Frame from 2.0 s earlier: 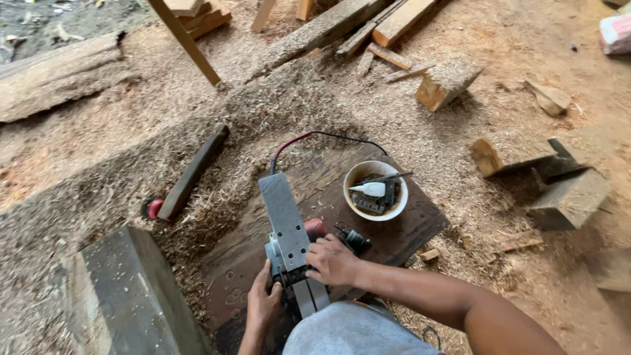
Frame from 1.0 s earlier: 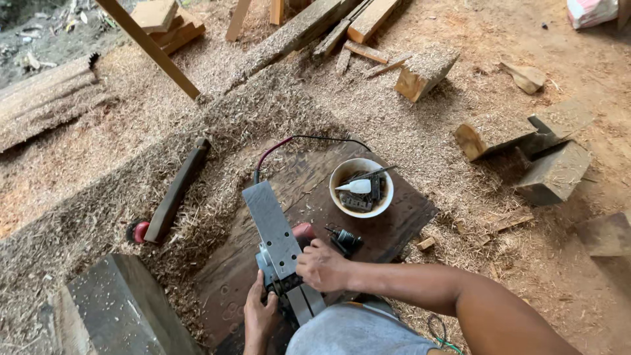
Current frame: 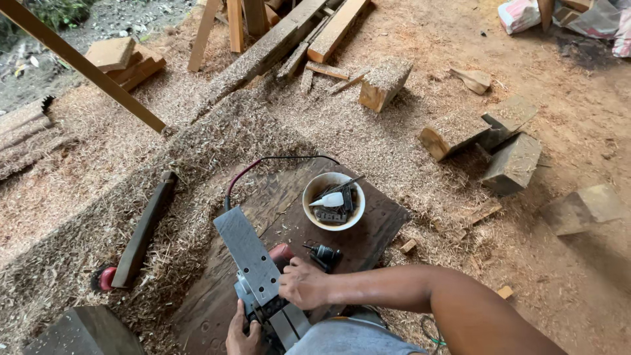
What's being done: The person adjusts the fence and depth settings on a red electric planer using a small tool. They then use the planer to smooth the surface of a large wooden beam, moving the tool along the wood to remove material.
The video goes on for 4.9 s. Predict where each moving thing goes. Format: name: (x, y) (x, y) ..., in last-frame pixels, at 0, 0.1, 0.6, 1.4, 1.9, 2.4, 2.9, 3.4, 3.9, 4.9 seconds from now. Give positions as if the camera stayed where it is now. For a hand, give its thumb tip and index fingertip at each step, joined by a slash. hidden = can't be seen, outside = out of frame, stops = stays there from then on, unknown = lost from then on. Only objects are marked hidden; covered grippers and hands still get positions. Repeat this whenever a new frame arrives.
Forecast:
red electric planer: (258, 278) (259, 279) (258, 276) (262, 268) (262, 266) (264, 267) (266, 268) (268, 265) (267, 267) (268, 271)
left hand: (255, 320)/(239, 298) (255, 320)/(239, 298) (254, 320)/(238, 298) (258, 317)/(243, 298) (260, 313)/(244, 293) (258, 312)/(243, 295) (261, 311)/(248, 288) (270, 309)/(249, 289) (270, 309)/(249, 291) (270, 315)/(251, 293)
right hand: (287, 301)/(292, 296) (287, 303)/(291, 293) (284, 301)/(291, 294) (290, 293)/(292, 292) (289, 289)/(290, 287) (313, 255)/(310, 244) (322, 273)/(317, 262) (322, 281)/(319, 273) (323, 282)/(320, 274) (335, 268)/(327, 267)

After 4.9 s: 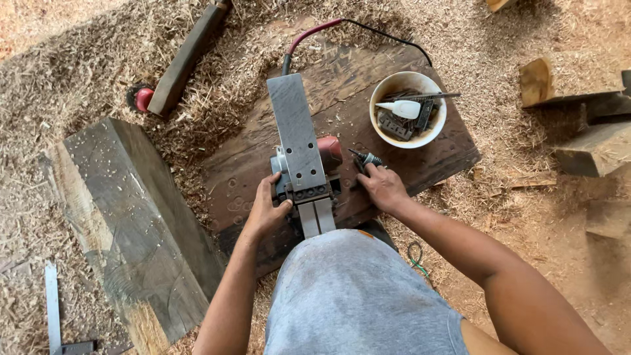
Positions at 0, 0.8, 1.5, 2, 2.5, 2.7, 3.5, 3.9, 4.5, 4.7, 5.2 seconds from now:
small black-handled socket wrench: (361, 168) (342, 197) (296, 200) (361, 191) (352, 195) (354, 195) (354, 199) (348, 200) (355, 194) (357, 195) (338, 202)
right hand: (369, 183)/(361, 178) (345, 197)/(341, 188) (304, 204)/(297, 197) (360, 193)/(350, 194) (350, 199)/(345, 181) (348, 200)/(342, 186) (345, 204)/(337, 188) (340, 207)/(332, 187) (349, 201)/(347, 180) (352, 199)/(350, 188) (335, 205)/(332, 191)

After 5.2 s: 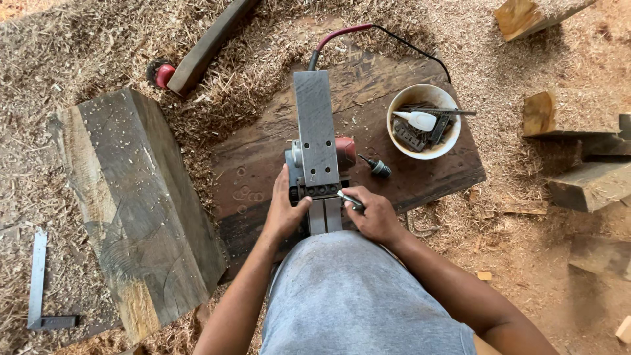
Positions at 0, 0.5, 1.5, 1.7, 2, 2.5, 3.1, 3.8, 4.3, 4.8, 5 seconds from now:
small black-handled socket wrench: (351, 200) (331, 204) (354, 185) (350, 184) (340, 192) (336, 194) (346, 194) (328, 188) (328, 194) (324, 184) (323, 182)
left hand: (309, 199)/(281, 164) (317, 196)/(281, 165) (317, 198)/(281, 166) (317, 197)/(280, 166) (317, 196)/(281, 166) (317, 195)/(280, 165) (318, 196)/(281, 165) stops
right hand: (346, 203)/(344, 189) (331, 208)/(326, 192) (350, 192)/(348, 182) (348, 192)/(344, 182) (346, 193)/(339, 187) (343, 185)/(336, 187) (335, 187)/(336, 189) (331, 205)/(332, 185) (330, 200)/(341, 187) (319, 192)/(340, 186) (317, 188)/(339, 185)

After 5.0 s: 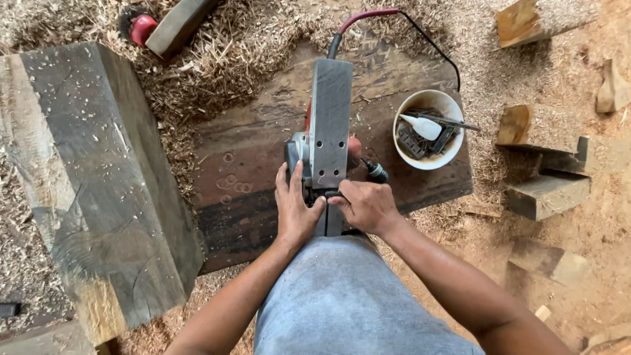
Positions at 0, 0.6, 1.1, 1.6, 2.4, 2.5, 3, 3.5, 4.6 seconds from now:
small black-handled socket wrench: (333, 194) (346, 208) (352, 214) (333, 202) (343, 216) (347, 218) (330, 205) (342, 214) (330, 209)
left hand: (323, 202)/(296, 163) (323, 205)/(302, 164) (322, 205)/(301, 166) (321, 205)/(299, 165) (315, 204)/(297, 163) (315, 204)/(297, 163) (314, 203)/(298, 162) (305, 203)/(300, 165) (310, 201)/(313, 180)
right hand: (327, 201)/(348, 200) (355, 211)/(343, 202) (352, 204)/(343, 208) (331, 206)/(329, 192) (342, 204)/(340, 208) (338, 204)/(337, 209) (336, 203)/(330, 195) (338, 209)/(335, 205) (334, 205)/(333, 202)

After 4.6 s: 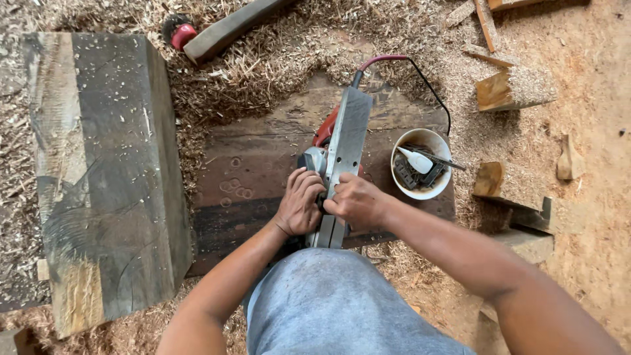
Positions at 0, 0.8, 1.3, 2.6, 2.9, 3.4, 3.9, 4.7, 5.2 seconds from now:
small black-handled socket wrench: (337, 217) (335, 209) (357, 221) (342, 211) (344, 210) (341, 210) (342, 209) (358, 222) (362, 229)
right hand: (341, 214)/(342, 210) (338, 212)/(340, 207) (351, 215)/(353, 211) (347, 241)/(344, 210) (349, 236)/(345, 216) (340, 240)/(348, 218) (335, 235)/(346, 216) (364, 222)/(353, 214) (361, 216)/(350, 219)

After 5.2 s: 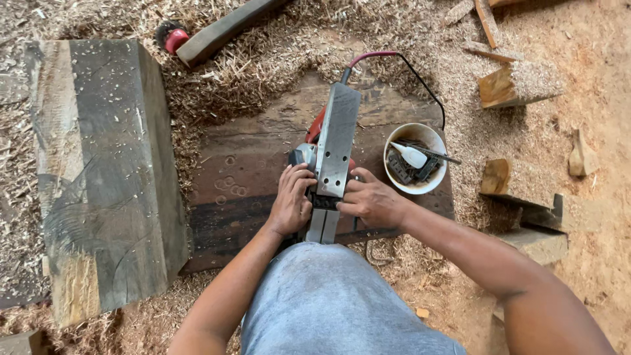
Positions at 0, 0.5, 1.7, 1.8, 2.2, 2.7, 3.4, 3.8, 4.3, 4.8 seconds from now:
small black-handled socket wrench: (354, 219) (358, 223) (355, 215) (362, 214) (374, 206) (354, 220) (355, 222) (356, 223) (358, 221) (365, 216)
left hand: (305, 200)/(313, 181) (307, 201)/(313, 183) (304, 201)/(309, 183) (302, 202)/(308, 178) (309, 197)/(298, 174) stops
right hand: (352, 206)/(342, 209) (349, 210)/(343, 210) (352, 202)/(348, 202) (350, 196)/(347, 197) (363, 208)/(355, 198) (347, 230)/(344, 204) (348, 230)/(345, 202) (348, 229)/(345, 202) (350, 227)/(346, 203) (355, 224)/(357, 200)

